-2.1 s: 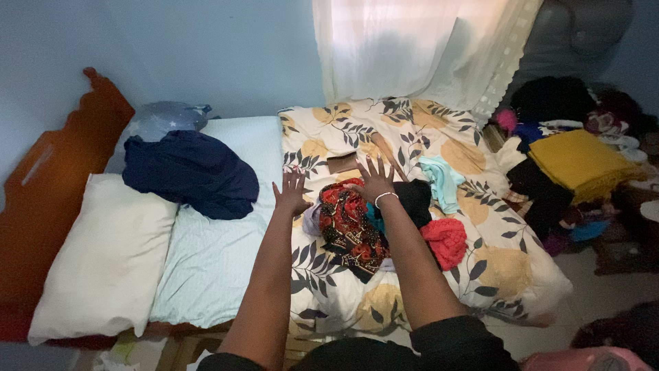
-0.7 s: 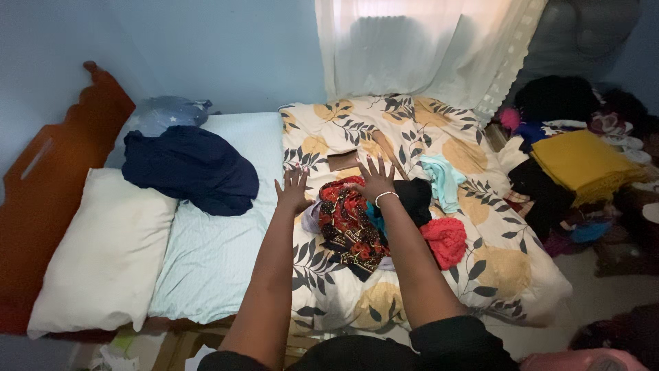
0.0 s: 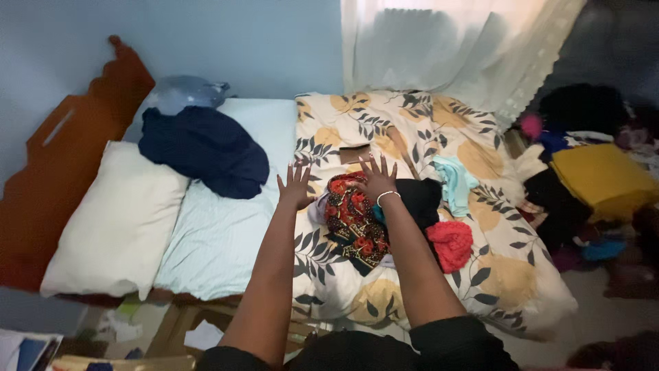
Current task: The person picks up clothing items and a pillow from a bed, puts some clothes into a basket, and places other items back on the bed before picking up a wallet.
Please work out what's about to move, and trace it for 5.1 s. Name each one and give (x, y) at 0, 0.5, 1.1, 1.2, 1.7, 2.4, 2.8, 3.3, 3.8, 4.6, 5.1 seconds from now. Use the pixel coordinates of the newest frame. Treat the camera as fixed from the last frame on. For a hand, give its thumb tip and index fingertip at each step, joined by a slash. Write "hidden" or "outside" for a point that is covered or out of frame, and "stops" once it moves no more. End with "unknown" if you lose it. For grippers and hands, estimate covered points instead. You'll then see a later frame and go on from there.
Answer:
left hand: (316, 201)/(308, 167) (285, 236)/(266, 203) (216, 295)/(183, 271) (208, 305)/(174, 281) (171, 341)/(123, 326) (153, 355)/(107, 344) (135, 341)/(90, 331) (111, 324)/(69, 317) (66, 298)/(32, 310) (19, 262)/(22, 271) (59, 311)/(57, 314)
right hand: (351, 184)/(361, 157) (316, 210)/(320, 181) (237, 261)/(235, 227) (227, 269)/(224, 234) (181, 303)/(175, 267) (154, 308)/(142, 278) (144, 301)/(130, 269) (127, 293)/(113, 254) (110, 266)/(136, 226) (157, 212)/(159, 220) (150, 241)/(157, 242)

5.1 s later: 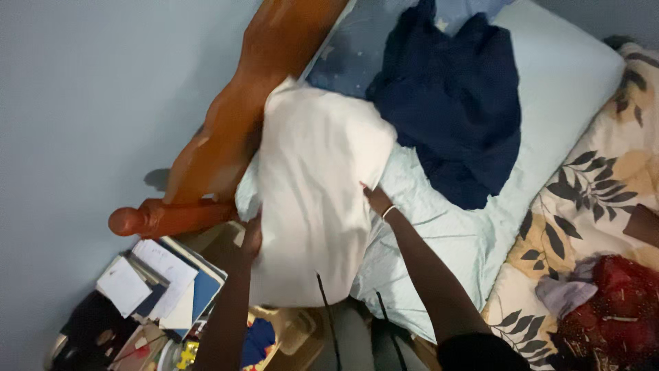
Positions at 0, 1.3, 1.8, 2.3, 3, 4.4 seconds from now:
white pillow: (317, 191) (554, 171) (508, 217) (565, 255) (576, 275) (594, 292)
cream pillowcase: (317, 191) (554, 171) (508, 217) (565, 255) (576, 275) (594, 292)
left hand: (272, 215)/(266, 207) (422, 169)/(444, 171) (445, 163)/(451, 157) (534, 151)/(530, 139) (531, 168)/(519, 150) (536, 216)/(528, 200)
right hand: (364, 185)/(365, 181) (587, 284)/(589, 267) (546, 299)/(539, 283) (635, 339)/(641, 328) (616, 218)/(602, 196) (595, 223)/(597, 207)

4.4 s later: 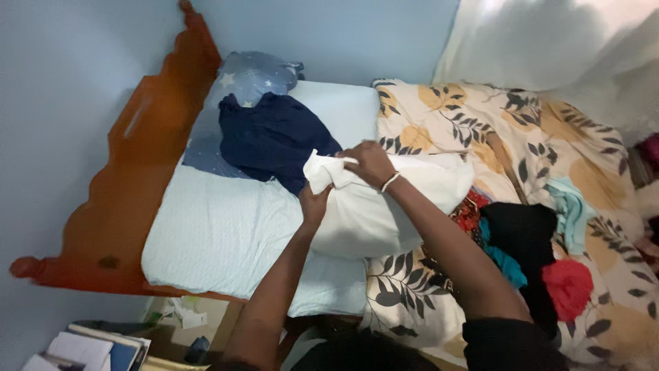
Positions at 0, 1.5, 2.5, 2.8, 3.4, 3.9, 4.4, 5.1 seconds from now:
white pillow: (379, 208) (215, 267) (199, 234) stops
cream pillowcase: (379, 208) (215, 267) (199, 234) stops
left hand: (334, 185)/(326, 178) (186, 258)/(157, 251) (295, 237)/(282, 209) (339, 234)/(333, 205) (416, 252)/(420, 222) (443, 259)/(455, 227) (416, 250)/(420, 219) (333, 243)/(322, 212)
right hand: (343, 168)/(342, 159) (243, 233)/(236, 204) (339, 210)/(346, 183) (392, 220)/(404, 196) (487, 256)/(518, 242) (519, 281)/(556, 277) (493, 262)/(526, 252) (392, 224)/(410, 202)

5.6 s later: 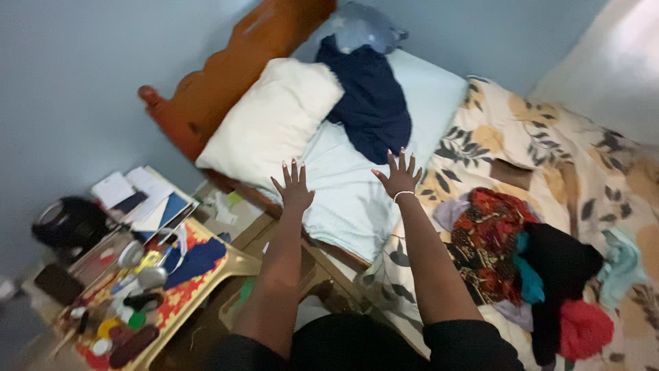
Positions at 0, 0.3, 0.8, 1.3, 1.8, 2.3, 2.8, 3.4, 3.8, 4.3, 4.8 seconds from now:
white pillow: (270, 122) (270, 122) (270, 122) (270, 122) (248, 113) (254, 113) (272, 98) (414, 151) (439, 164) (430, 161) (434, 179)
cream pillowcase: (270, 122) (270, 122) (270, 122) (270, 122) (248, 113) (254, 113) (272, 98) (414, 151) (433, 171) (430, 161) (430, 182)
left hand: (314, 193)/(302, 164) (282, 206)/(258, 179) (261, 204)/(238, 181) (251, 158)/(226, 142) (249, 144)/(227, 137) (251, 144)/(231, 137) (236, 79)/(223, 70) (422, 106)/(421, 109) (426, 173)/(459, 146) (448, 198)/(474, 178) (462, 192)/(477, 186)
right hand: (373, 172)/(390, 151) (329, 175)/(340, 150) (305, 160)/(316, 139) (296, 114)/(306, 91) (293, 88)/(313, 68) (300, 81)/(302, 77) (319, 80)/(315, 78) (408, 124)/(402, 120) (439, 184)/(441, 177) (416, 208)/(417, 206) (463, 224)/(472, 219)

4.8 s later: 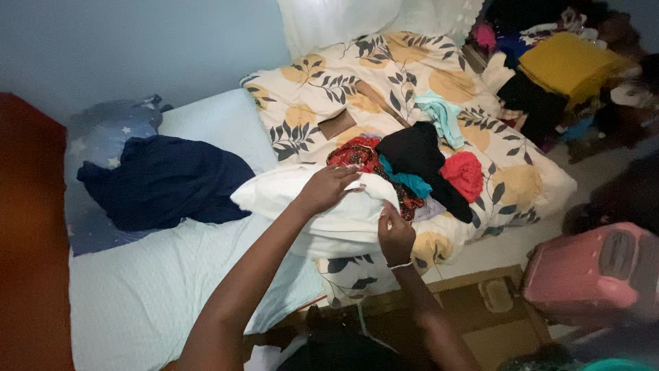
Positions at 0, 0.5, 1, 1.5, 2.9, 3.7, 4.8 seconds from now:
white pillow: (324, 211) (309, 220) (312, 229) (331, 211) (381, 199) (409, 184) (345, 225)
cream pillowcase: (324, 216) (309, 225) (307, 237) (319, 221) (327, 238) (295, 237) (268, 241)
left hand: (354, 192)/(358, 175) (335, 178)/(330, 173) (338, 195)/(338, 188) (384, 203)/(387, 178) (282, 230)/(288, 238) (227, 242)/(237, 256) (291, 260)/(298, 264)
right hand: (382, 213)/(382, 201) (368, 206)/(367, 201) (367, 188)/(367, 188) (289, 225)/(280, 183) (401, 141)/(405, 139) (514, 110)/(518, 131) (376, 198)/(396, 187)

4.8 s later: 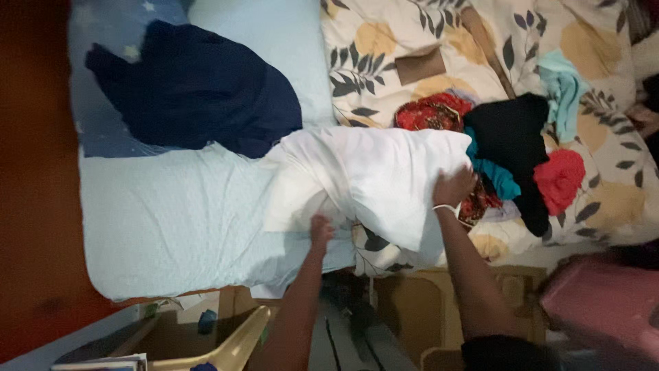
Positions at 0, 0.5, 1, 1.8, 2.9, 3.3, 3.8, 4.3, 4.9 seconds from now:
white pillow: (391, 185) (387, 189) (375, 192) (390, 210) (380, 236) (380, 237) (420, 231) (436, 210) (367, 169)
cream pillowcase: (304, 188) (295, 193) (274, 186) (261, 203) (267, 216) stops
left hand: (322, 207)/(327, 212) (344, 218)/(341, 222) (273, 208)/(277, 206) (150, 194)/(167, 193) (297, 216)/(284, 230) (309, 238)/(317, 243) (290, 228)/(278, 225) (344, 244)/(338, 241) (262, 218)/(276, 209)
right hand: (440, 168)/(468, 160) (356, 233)/(362, 214) (350, 214)/(362, 214) (445, 193)/(444, 196) (470, 240)/(475, 252) (450, 236)/(451, 246) (521, 209)/(521, 218) (522, 209)/(526, 205) (382, 169)/(376, 162)

